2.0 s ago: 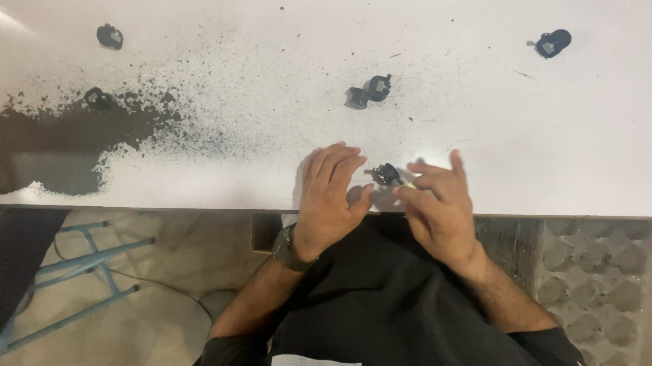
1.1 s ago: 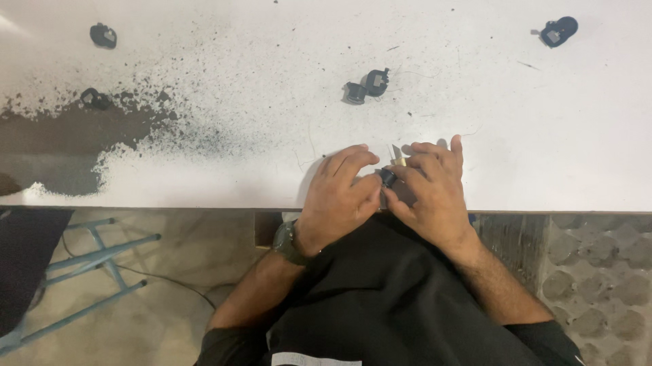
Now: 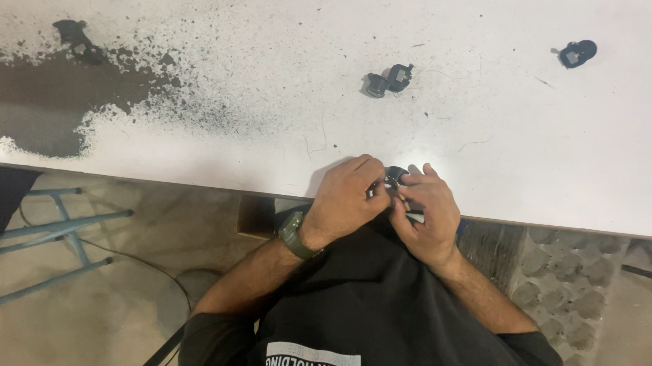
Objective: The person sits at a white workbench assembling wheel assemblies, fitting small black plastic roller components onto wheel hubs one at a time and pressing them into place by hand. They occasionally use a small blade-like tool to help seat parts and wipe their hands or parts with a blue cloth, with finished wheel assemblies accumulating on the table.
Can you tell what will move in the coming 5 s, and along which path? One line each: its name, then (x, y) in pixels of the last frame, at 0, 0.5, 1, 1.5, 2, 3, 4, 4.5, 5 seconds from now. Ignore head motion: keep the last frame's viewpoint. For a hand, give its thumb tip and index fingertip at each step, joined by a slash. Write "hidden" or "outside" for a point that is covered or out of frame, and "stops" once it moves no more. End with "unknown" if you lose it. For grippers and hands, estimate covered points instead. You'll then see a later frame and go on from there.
small blade with taped handle: (400, 197) (402, 201) (469, 152) (417, 152) (407, 150) (416, 163) (396, 202) (390, 199) (398, 175)
black plastic roller component: (394, 177) (395, 177) (481, 123) (526, 102) stops
black plastic roller component: (375, 85) (375, 85) (375, 85) (387, 143) (387, 168) stops
left hand: (380, 184)/(377, 179) (380, 185)/(375, 181) (365, 125)/(368, 88) (383, 157)/(382, 136) (376, 196)/(381, 177) (375, 192)/(369, 177) (380, 188)/(380, 185) (372, 183)/(370, 181) (369, 186)/(375, 179)
right hand: (395, 197)/(403, 189) (397, 198)/(401, 189) (465, 161)/(470, 150) (416, 177)/(409, 165) (391, 186)/(396, 162) (399, 187)/(405, 174) (389, 195)/(394, 191) (388, 200)/(392, 200) (389, 194)/(387, 192)

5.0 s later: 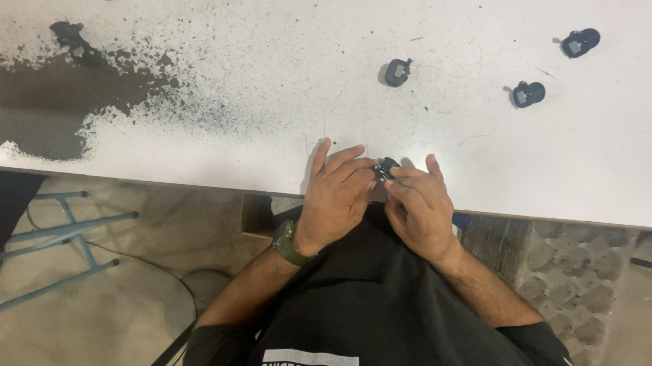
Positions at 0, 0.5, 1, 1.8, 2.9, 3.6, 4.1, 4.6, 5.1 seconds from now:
small blade with taped handle: (399, 171) (406, 146) (401, 154) (413, 164) (487, 135) (412, 142) (394, 145) (391, 188) (391, 193)
black plastic roller component: (386, 169) (388, 165) (386, 170) (388, 169) (520, 95) stops
black plastic roller component: (397, 72) (397, 72) (397, 72) (397, 72) (397, 72) (384, 165) stops
left hand: (371, 183)/(375, 175) (375, 170)/(372, 159) (369, 180)/(370, 173) (372, 179)/(364, 175) (369, 126)/(366, 79) (390, 182)/(384, 153) (374, 181)/(375, 167) (368, 179)/(367, 169) (368, 181)/(368, 174)
right hand: (391, 190)/(389, 188) (387, 183)/(398, 156) (383, 182)/(394, 164) (398, 184)/(402, 173) (477, 152)/(479, 145) (388, 191)/(402, 152) (378, 187)/(384, 155) (388, 193)/(395, 185) (387, 190)/(391, 182)

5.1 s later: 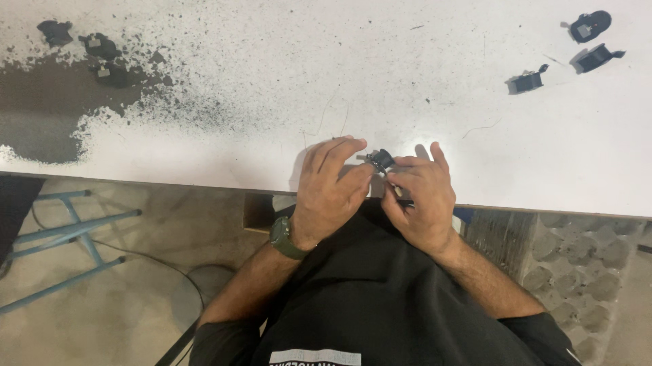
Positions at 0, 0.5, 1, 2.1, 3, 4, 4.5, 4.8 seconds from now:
small blade with taped handle: (393, 187) (393, 187) (394, 185) (394, 187) (397, 186) (392, 134) (392, 142) (386, 144)
left hand: (369, 176)/(368, 168) (368, 173)/(368, 167) (369, 171)/(367, 167) (369, 170)/(366, 166) (371, 171)/(373, 160) (351, 177)/(338, 138) (361, 176)/(363, 165) (371, 171)/(369, 165)
right hand: (389, 184)/(393, 177) (388, 185)/(391, 178) (392, 184)/(394, 179) (388, 183)/(392, 177) (392, 182)/(391, 176) (378, 177)/(384, 147) (376, 174)/(388, 153) (377, 182)/(379, 157)

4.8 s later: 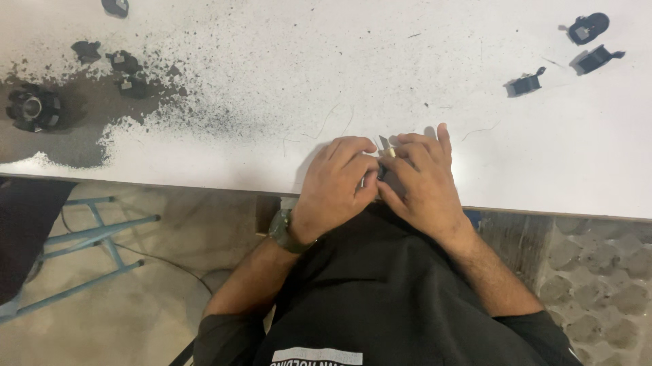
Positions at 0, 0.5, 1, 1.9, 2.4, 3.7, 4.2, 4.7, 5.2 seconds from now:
small blade with taped handle: (388, 148) (387, 151) (408, 159) (407, 200) (407, 199) (368, 115) outside outside (274, 142)
black plastic roller component: (381, 171) (375, 173) (382, 170) (390, 175) (391, 175) (362, 145) (568, 34) hidden hidden
left hand: (372, 174)/(370, 168) (356, 179)/(353, 173) (365, 180)/(358, 175) (376, 184)/(368, 181) (376, 184)/(370, 180) (332, 170)/(331, 164) (334, 168)/(334, 163) (271, 169)/(268, 162) (153, 88)/(97, 67)
right hand: (380, 186)/(381, 161) (375, 189)/(381, 165) (396, 180)/(397, 169) (401, 194)/(403, 189) (401, 193)/(400, 187) (359, 160)/(367, 126) (555, 35)/(577, 16) (584, 3)/outside (296, 210)/(264, 152)

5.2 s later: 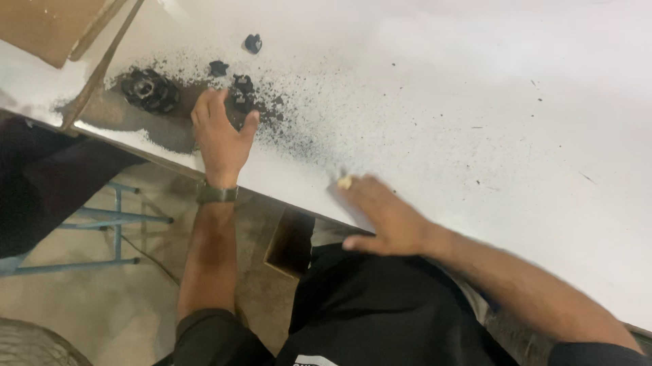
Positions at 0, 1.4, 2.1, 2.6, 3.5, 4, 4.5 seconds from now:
small blade with taped handle: (345, 181) (487, 217) (479, 218) (523, 225) (453, 205) (454, 212) (456, 216)
black plastic roller component: (242, 103) (242, 103) (403, 190) (411, 203) (426, 214) (431, 222) (433, 223)
left hand: (257, 113)/(226, 88) (417, 186)/(398, 148) (418, 199)/(406, 183) (424, 213)/(419, 195) (427, 223)/(423, 206) (415, 221)/(423, 204) (422, 233)/(425, 225)
right hand: (346, 244)/(335, 187) (501, 237)/(489, 224) (487, 233)/(479, 223) (470, 252)/(509, 227) (429, 237)/(445, 212) (432, 236)/(448, 220) (432, 236)/(449, 223)

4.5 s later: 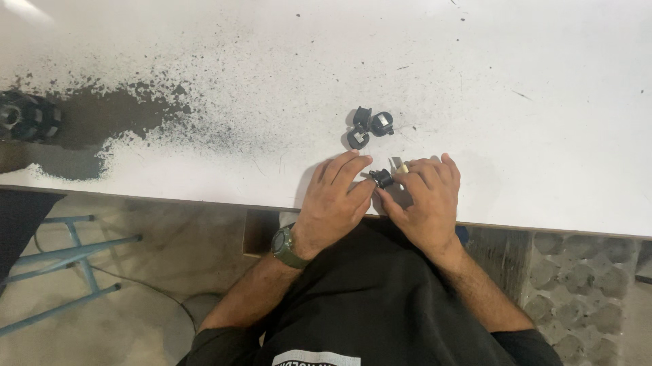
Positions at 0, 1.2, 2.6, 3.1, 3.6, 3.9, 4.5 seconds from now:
small blade with taped handle: (400, 166) (393, 196) (396, 204) (397, 198) (399, 158) (394, 165) (394, 173)
left hand: (369, 193)/(369, 185) (371, 188)/(370, 179) (372, 192)/(371, 187) (369, 190)/(370, 182) (368, 184)/(359, 169) (367, 179)/(364, 175) (368, 195)/(366, 188)
right hand: (382, 192)/(394, 175) (390, 199)/(395, 189) (389, 202)/(393, 195) (391, 200)/(389, 193) (382, 197)/(391, 169) (383, 197)/(388, 176) (382, 203)/(388, 183)

